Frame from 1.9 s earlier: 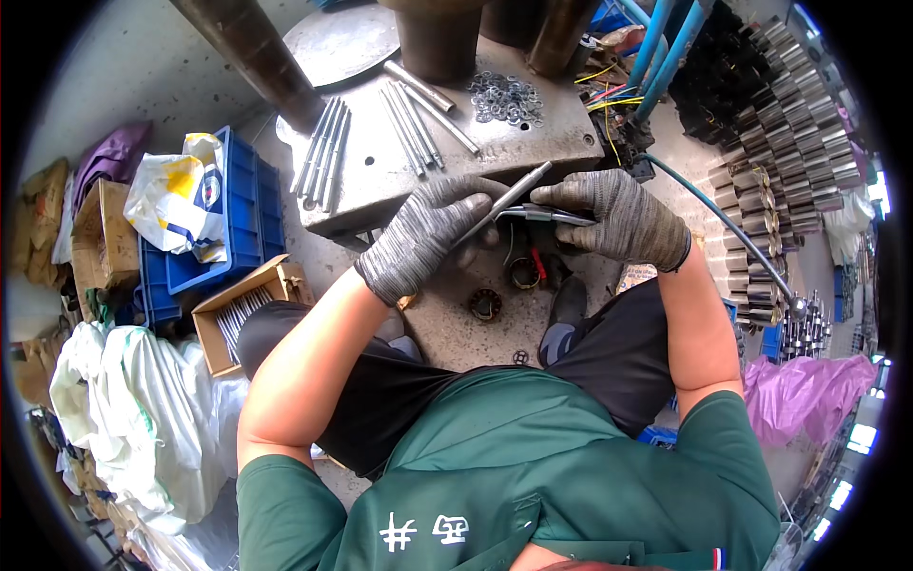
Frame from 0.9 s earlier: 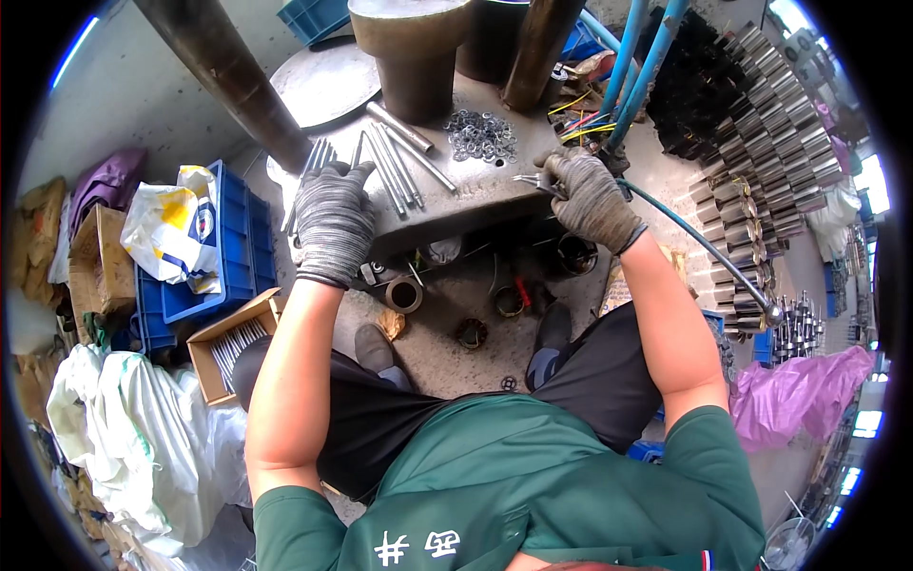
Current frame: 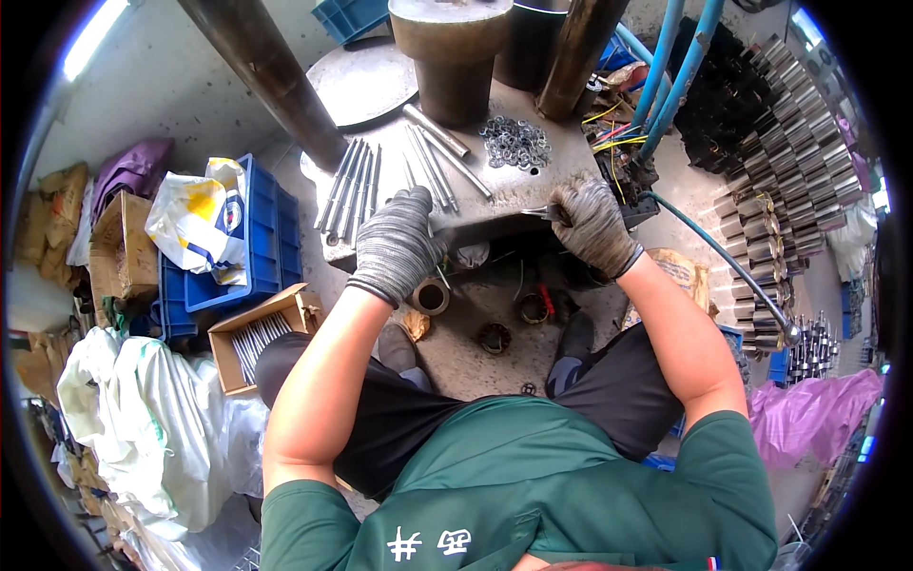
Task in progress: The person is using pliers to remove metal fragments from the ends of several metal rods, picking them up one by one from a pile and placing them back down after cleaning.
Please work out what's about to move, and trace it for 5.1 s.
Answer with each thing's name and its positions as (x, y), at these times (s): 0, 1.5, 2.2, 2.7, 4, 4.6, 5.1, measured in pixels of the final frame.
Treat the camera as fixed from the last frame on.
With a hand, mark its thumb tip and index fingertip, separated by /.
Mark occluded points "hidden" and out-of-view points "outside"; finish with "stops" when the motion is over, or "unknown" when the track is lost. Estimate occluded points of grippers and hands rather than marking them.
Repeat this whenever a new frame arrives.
metal pliers: (549, 213) (546, 213) (516, 234) (517, 236) (573, 234) (530, 264) (525, 259)
steel rod: (411, 183) (470, 193) (447, 198) (448, 199) (502, 234) (513, 239) (503, 229)
left hand: (444, 231)/(424, 206) (489, 217)/(487, 221) (469, 213)/(467, 223) (472, 212)/(468, 222) (472, 237)/(488, 230) (477, 257)/(502, 233) (469, 238)/(494, 218)
right hand: (558, 217)/(560, 206) (552, 233)/(522, 224) (559, 250)/(519, 214) (560, 249)/(521, 213) (597, 273)/(567, 223) (559, 294)/(526, 252) (545, 286)/(519, 234)

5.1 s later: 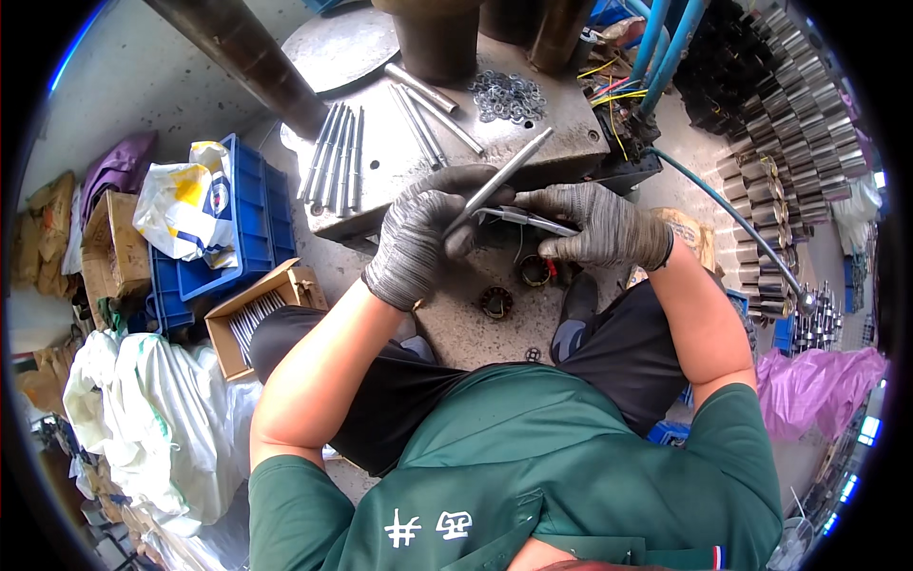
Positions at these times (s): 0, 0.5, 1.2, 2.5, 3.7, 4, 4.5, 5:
metal pliers: (522, 217) (549, 182) (511, 157) (563, 128) (596, 85) (557, 116) (526, 155) (504, 176)
steel rod: (495, 184) (443, 153) (427, 160) (440, 160) (442, 147) (467, 148) (432, 144) (421, 145)
left hand: (458, 196)/(486, 174) (432, 176)/(448, 137) (448, 172)/(451, 150) (457, 173)/(461, 154) (466, 168)/(471, 155) (502, 175)/(493, 162) (465, 163)/(462, 161) (452, 168)/(448, 166)
right hand: (544, 246)/(514, 190) (565, 189)/(560, 172) (536, 159)/(527, 142) (553, 131)/(559, 121) (567, 110)/(570, 94) (530, 149)/(527, 116) (535, 209)/(524, 146) (548, 200)/(511, 153)

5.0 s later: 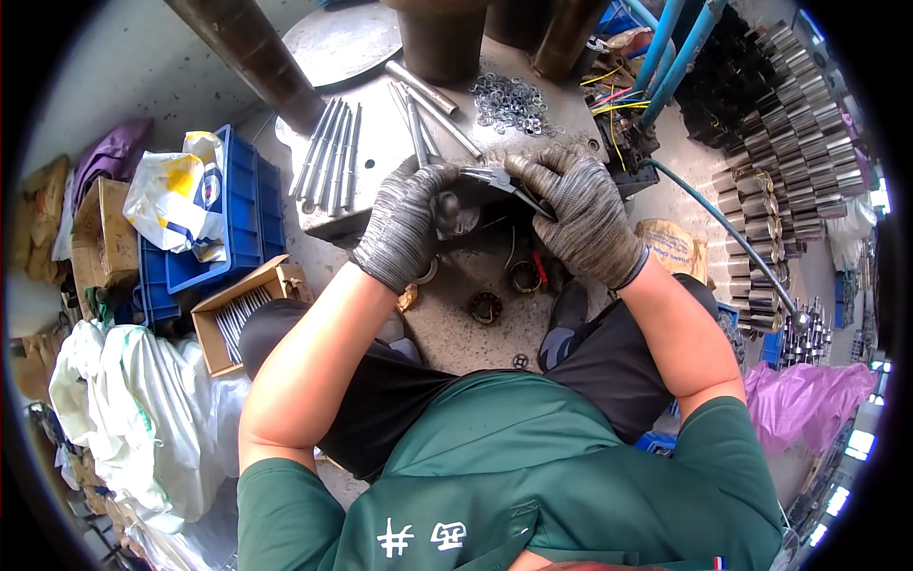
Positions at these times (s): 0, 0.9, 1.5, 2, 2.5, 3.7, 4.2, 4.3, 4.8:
metal pliers: (504, 181) (554, 173) (538, 212) (535, 218) (562, 174) (564, 175) (570, 170) (557, 176) (535, 159)
steel rod: (419, 146) (476, 168) (495, 199) (485, 213) (419, 133) (356, 161) stops
steel rod: (404, 114) (404, 114) (404, 114) (404, 114) (404, 114) (412, 152) (440, 143) (471, 151) (438, 139)
left hand: (450, 170)/(445, 169) (457, 190)/(463, 167) (477, 200)/(489, 198) (472, 198)/(495, 202) (421, 183)/(437, 134) (418, 179)/(410, 152) (462, 193)/(468, 175) (486, 197)/(487, 188) (466, 175)/(465, 176)
right hand: (546, 208)/(512, 158) (564, 203)/(547, 158) (561, 241)/(533, 194) (554, 247)/(525, 196) (567, 219)/(546, 186) (572, 181)/(574, 167) (542, 198)/(542, 181) (530, 207)/(525, 186) (532, 212)/(515, 168)

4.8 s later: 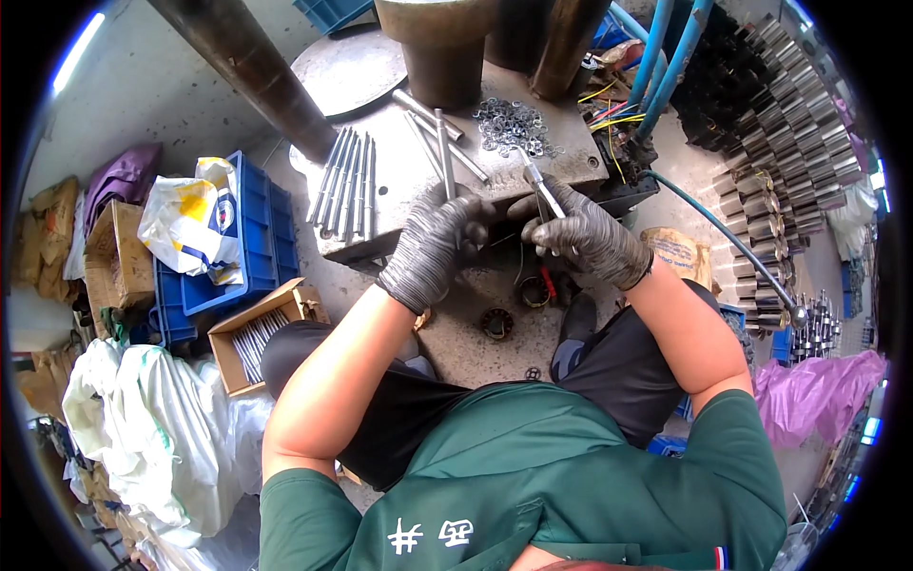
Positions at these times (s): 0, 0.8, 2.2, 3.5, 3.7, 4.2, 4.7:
metal pliers: (538, 180) (515, 209) (539, 236) (522, 245) (530, 237) (577, 186) (566, 182)
steel rod: (447, 166) (441, 164) (513, 216) (500, 208) (499, 209) (457, 170) (447, 174)
left hand: (474, 199)/(473, 200) (467, 198)/(464, 199) (485, 219)/(502, 212) (463, 214)/(491, 196) (468, 211)/(494, 193) (445, 196)/(455, 158) (441, 202)/(458, 176)
right hand: (537, 231)/(519, 189) (552, 231)/(518, 183) (558, 266)/(531, 223) (538, 277)/(512, 242) (545, 274)/(521, 236) (592, 197)/(583, 176) (579, 191)/(571, 168)

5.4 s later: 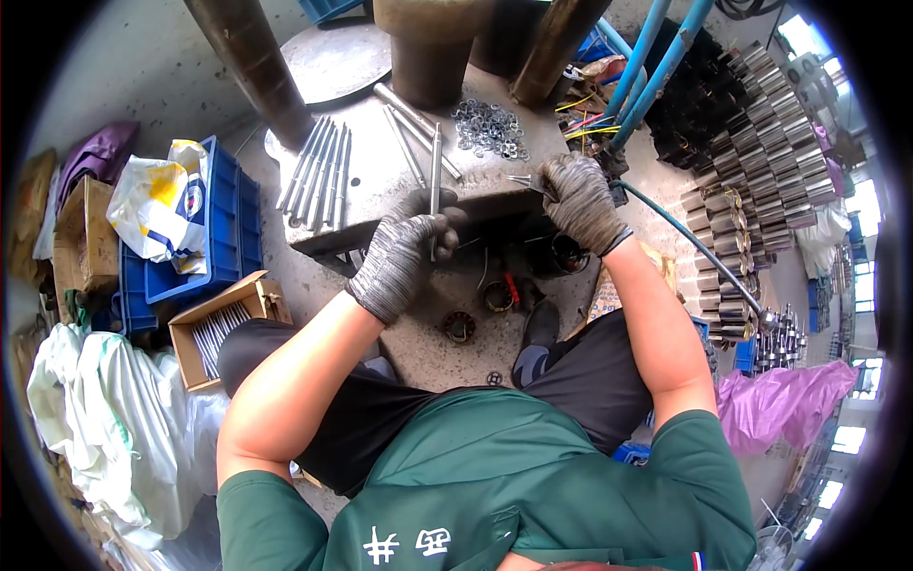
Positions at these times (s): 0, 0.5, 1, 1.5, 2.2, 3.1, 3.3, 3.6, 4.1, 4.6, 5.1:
metal pliers: (536, 183) (532, 197) (509, 197) (487, 207) (497, 206) (546, 191) (536, 207) (517, 232) (514, 235) (500, 262) (471, 275)
steel rod: (435, 186) (470, 189) (467, 188) (405, 167) (426, 165) (462, 190) (472, 202) (484, 214) (477, 227) (404, 169) (357, 151)
left hand: (442, 220)/(449, 198) (479, 225)/(481, 217) (477, 220)/(478, 224) (435, 190)/(432, 192) (442, 193)/(448, 191) (447, 213)/(449, 198) (452, 222)/(457, 200) (467, 222)/(476, 212) (463, 217)/(478, 230) (407, 195)/(412, 170) (366, 182)/(362, 170)
right hand: (549, 192)/(547, 179) (506, 236)/(509, 211) (488, 229)/(499, 206) (528, 232)/(499, 188) (533, 224)/(506, 192) (554, 215)/(543, 176) (549, 232)/(532, 195) (536, 256)/(513, 215) (532, 263)/(510, 217) (501, 288)/(488, 275) (460, 284)/(458, 280)

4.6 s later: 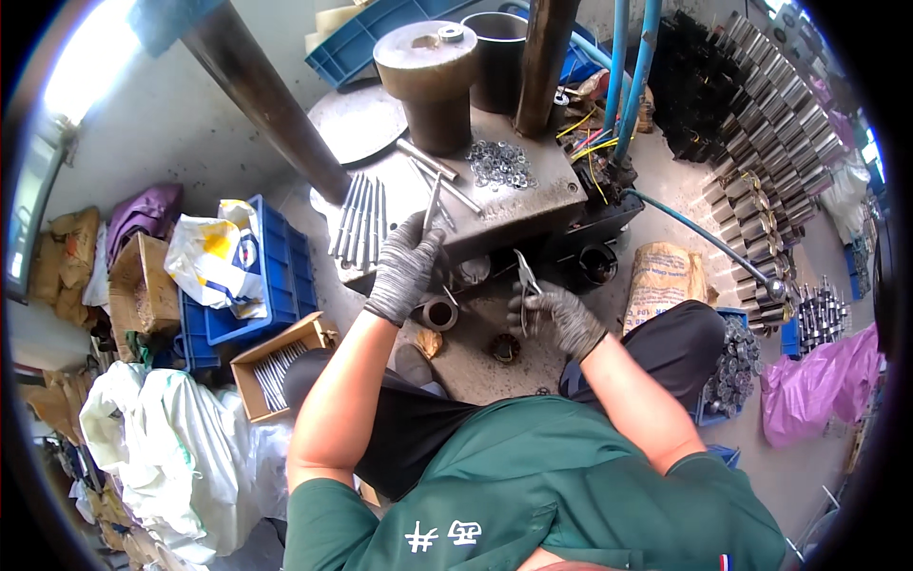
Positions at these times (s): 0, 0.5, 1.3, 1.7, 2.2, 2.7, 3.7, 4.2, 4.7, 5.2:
metal pliers: (526, 281) (506, 298) (501, 302) (503, 304) (517, 297) (531, 298) (578, 234) (577, 140) (532, 148) hidden
steel rod: (431, 211) (390, 200) hidden hidden hidden hidden hidden hidden hidden hidden
bunch of steel rods: (358, 220) (358, 220) (382, 232) (392, 265) (286, 231) (268, 348) (298, 372) hidden hidden hidden
left hand: (436, 233)/(438, 212) (402, 226)/(397, 216) (379, 265)/(372, 214) (407, 280)/(415, 240) (312, 231)/(300, 238) (276, 347)/(265, 345) (300, 355)/(289, 355) (350, 238)/(344, 225) (424, 208)/(415, 191) (402, 193)/(391, 182)
right hand: (530, 303)/(519, 294) (497, 306)/(496, 304) (491, 318)/(491, 310) (495, 320)/(495, 313) (510, 315)/(511, 309) (525, 317)/(524, 311) (569, 256)/(566, 235) (572, 160)/(570, 148) (538, 159)/(550, 146) (584, 181)/(571, 158)

